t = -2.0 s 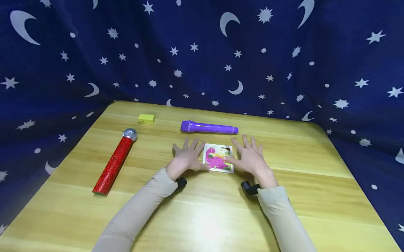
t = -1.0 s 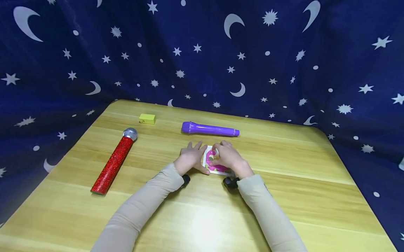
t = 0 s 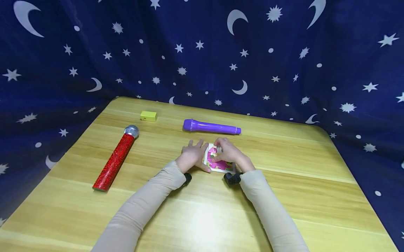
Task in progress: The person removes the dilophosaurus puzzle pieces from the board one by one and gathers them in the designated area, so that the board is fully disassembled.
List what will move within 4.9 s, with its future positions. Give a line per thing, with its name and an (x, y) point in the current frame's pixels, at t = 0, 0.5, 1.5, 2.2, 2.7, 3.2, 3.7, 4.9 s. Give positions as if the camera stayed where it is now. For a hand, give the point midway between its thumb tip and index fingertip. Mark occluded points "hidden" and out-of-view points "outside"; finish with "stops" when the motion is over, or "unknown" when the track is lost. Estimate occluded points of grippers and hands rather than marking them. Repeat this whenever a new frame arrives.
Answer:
puzzle piece with pink dinosaur head: (213, 150) (215, 149) hidden hidden hidden hidden hidden (244, 154)
white puzzle piece with pink tab: (220, 150) (220, 150) (220, 150) (220, 151) (220, 151) (220, 150) (220, 150) (256, 154)
right hand: (217, 154) (222, 150) (236, 152) (227, 155) (226, 157) (227, 156) (228, 152) (264, 153)

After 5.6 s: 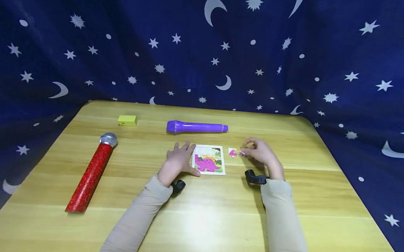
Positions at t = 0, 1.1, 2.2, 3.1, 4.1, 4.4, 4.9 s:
white corner puzzle piece with brown and green marks: (217, 151) (217, 151) (259, 150) hidden (258, 154) stops
right hand: (247, 149) (222, 156) (266, 151) (231, 150) (207, 160) stops

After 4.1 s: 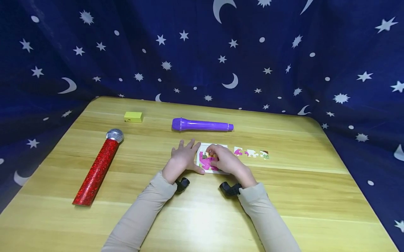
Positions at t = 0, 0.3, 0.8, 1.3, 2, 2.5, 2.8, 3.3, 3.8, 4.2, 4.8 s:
pink and green edge puzzle piece: (204, 156) (205, 156) (205, 156) (212, 155) (236, 164) hidden hidden hidden hidden hidden (236, 164)
pink and orange center puzzle piece: (213, 158) (213, 158) (213, 158) (213, 158) (213, 158) (213, 158) (212, 158) (213, 158) (213, 159) (212, 158) (252, 164)
right hand: (212, 158) (212, 156) (211, 157) (221, 157) (237, 160) (219, 163) (219, 163) (220, 163) (221, 161) (219, 157) (261, 164)

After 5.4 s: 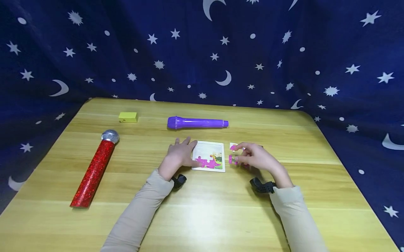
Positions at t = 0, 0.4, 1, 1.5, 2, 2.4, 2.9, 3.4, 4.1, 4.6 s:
orange and green edge puzzle piece: (217, 158) (217, 158) (217, 158) (215, 158) (214, 159) (239, 155) (260, 162) stops
right hand: (240, 156) (226, 161) (225, 163) (223, 161) (220, 163) (247, 159) (266, 163) (221, 163) (208, 167) (208, 167)

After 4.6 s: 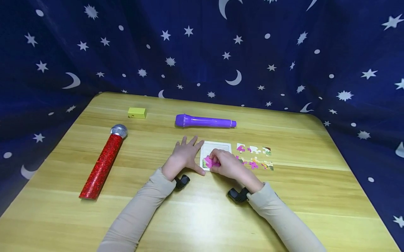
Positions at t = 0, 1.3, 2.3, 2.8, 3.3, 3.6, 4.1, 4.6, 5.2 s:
pink corner puzzle piece with green patch: (208, 162) (208, 165) (237, 173) (242, 181) stops
mostly pink edge puzzle piece: (216, 165) (216, 165) (216, 165) (216, 165) (215, 164) (215, 164) (214, 168) (216, 168) (258, 180)
right hand: (215, 166) (216, 164) (243, 174) (237, 169) (218, 167) (218, 168) (219, 171) (223, 170) (263, 183)

